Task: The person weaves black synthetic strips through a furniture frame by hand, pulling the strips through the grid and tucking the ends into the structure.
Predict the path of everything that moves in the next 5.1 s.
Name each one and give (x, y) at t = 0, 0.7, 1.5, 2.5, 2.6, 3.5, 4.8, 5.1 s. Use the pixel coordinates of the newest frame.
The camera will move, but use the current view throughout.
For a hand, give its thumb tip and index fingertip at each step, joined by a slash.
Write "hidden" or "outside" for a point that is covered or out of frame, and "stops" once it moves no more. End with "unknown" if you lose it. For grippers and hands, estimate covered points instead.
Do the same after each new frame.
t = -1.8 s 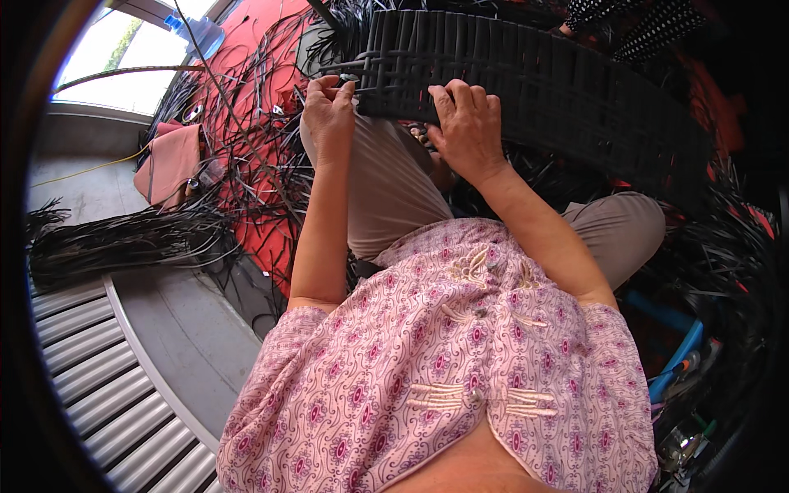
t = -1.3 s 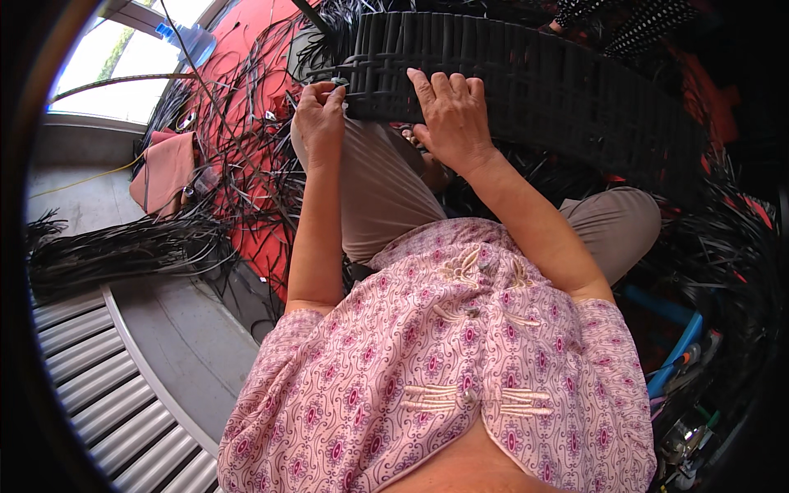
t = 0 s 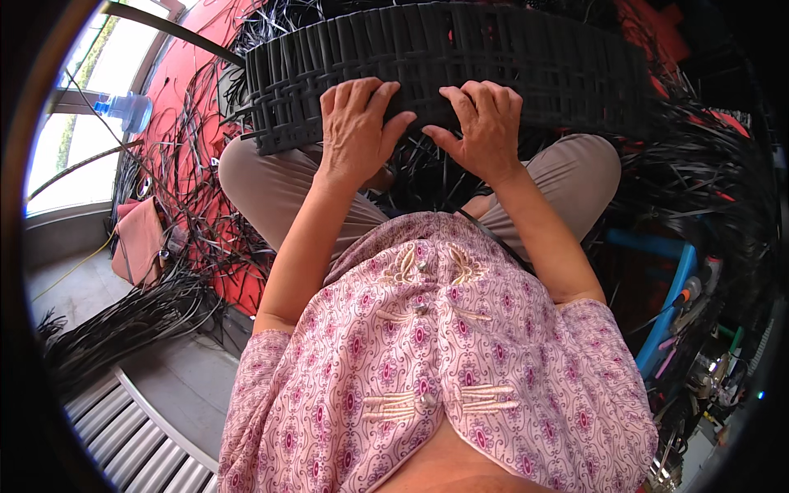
black woven furniture frame: (444, 64) (474, 65) (496, 69) (455, 46) (453, 47) (445, 62) (503, 70) (505, 68)
left hand: (405, 112)/(396, 87) (457, 128)/(456, 94) (441, 127)/(452, 101) (351, 90)/(361, 66) (351, 94)/(362, 67) (362, 67)/(346, 51) (506, 97)/(502, 51) (502, 103)/(498, 54)
right hand: (429, 130)/(450, 90) (516, 123)/(539, 90) (551, 135)/(571, 108) (536, 144)/(564, 114) (538, 136)/(564, 107) (528, 161)/(560, 132) (568, 256)/(571, 257) (577, 245)/(580, 250)

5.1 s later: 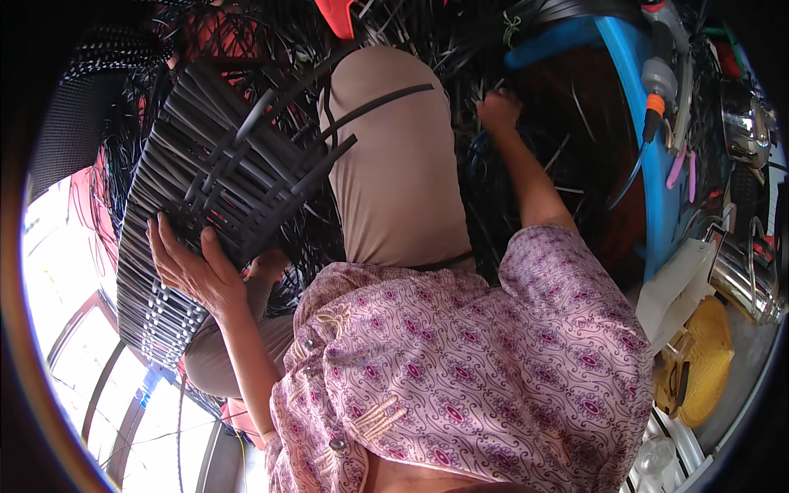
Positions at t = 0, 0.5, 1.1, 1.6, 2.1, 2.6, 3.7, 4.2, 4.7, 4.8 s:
black woven furniture frame: (173, 212) (178, 219) (138, 237) (124, 217) (117, 230) (118, 236) (175, 206) (195, 210) stops
long black synthetic strip: hidden hidden hidden hidden hidden (361, 102) hidden (224, 113) (257, 136) (303, 169)
left hand: (203, 228)/(160, 213) (207, 230)/(159, 217) (158, 97)/(131, 99) (196, 109)/(153, 70) (194, 121)/(142, 80) (199, 118)/(149, 77) (265, 159)/(216, 126) (239, 194)/(231, 159) (237, 254)/(264, 239) (231, 300)/(244, 292)
right hand: (481, 100)/(491, 99) (405, 79)/(409, 76) outside/(349, 1) (364, 76)/(371, 77) (363, 99)/(368, 100) (354, 94)/(362, 96) unknown

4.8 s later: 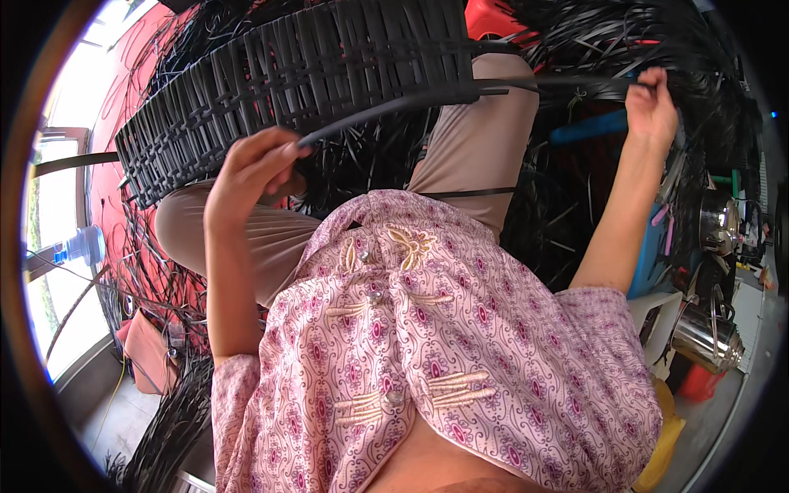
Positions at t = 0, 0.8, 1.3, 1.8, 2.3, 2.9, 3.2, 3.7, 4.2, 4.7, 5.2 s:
black woven furniture frame: (271, 81) (271, 81) (271, 81) (271, 81) (271, 81) (271, 81) (271, 81) (292, 75) (294, 75) (288, 79) (288, 79)
long black synthetic strip: (456, 90) (461, 203) (467, 202) (469, 197) (473, 183) (533, 103) (501, 67) (471, 69) (467, 71) (456, 71) (435, 94)
left hand: (296, 148)/(306, 154) (413, 207)/(408, 202) (419, 211)/(416, 210) (422, 199)/(418, 198) (431, 183)/(427, 181) (441, 129)/(442, 122) (437, 98)/(432, 79) (452, 93)/(429, 77) (455, 91)/(430, 76) (441, 69)/(435, 75) (419, 89)/(412, 92)
right hand: (663, 77)/(658, 73) (738, 353)/(739, 307) unknown

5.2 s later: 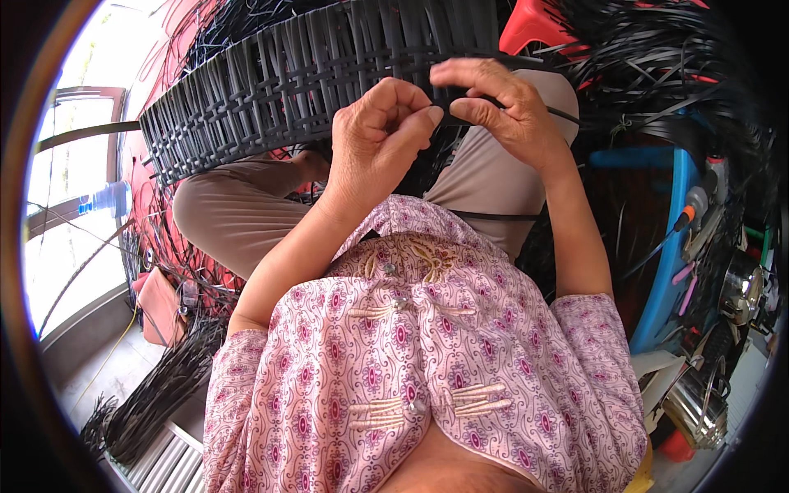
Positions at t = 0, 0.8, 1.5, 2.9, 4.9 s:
long black synthetic strip: (449, 116) (469, 84) (448, 87) (458, 85) (442, 113)
left hand: (430, 110)/(423, 111) (428, 111)/(417, 91) (430, 113)/(417, 91) (440, 96)/(437, 90) (379, 107)/(386, 95)
right hand: (455, 103)/(452, 85) (472, 80)/(466, 78) (457, 89)/(455, 84) (467, 83)/(464, 82) (452, 93)/(443, 94)

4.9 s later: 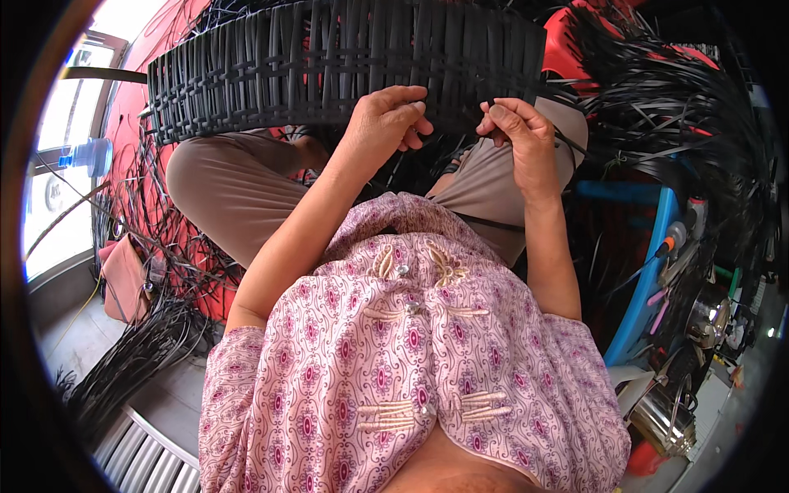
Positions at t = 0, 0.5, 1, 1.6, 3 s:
black woven furniture frame: (343, 64) (346, 70) (345, 85) (393, 52) (331, 41)
long black synthetic strip: (481, 123) (481, 130) (479, 131) (496, 97) (484, 83)
left hand: (420, 105)/(424, 94) (395, 112)/(401, 106) (417, 136)/(427, 129) (440, 114)/(437, 89) (434, 110)/(432, 94)
right hand: (496, 108)/(485, 107) (510, 102)/(495, 102) (510, 97)/(497, 95) (509, 50)/(502, 49) (501, 52)/(492, 51)

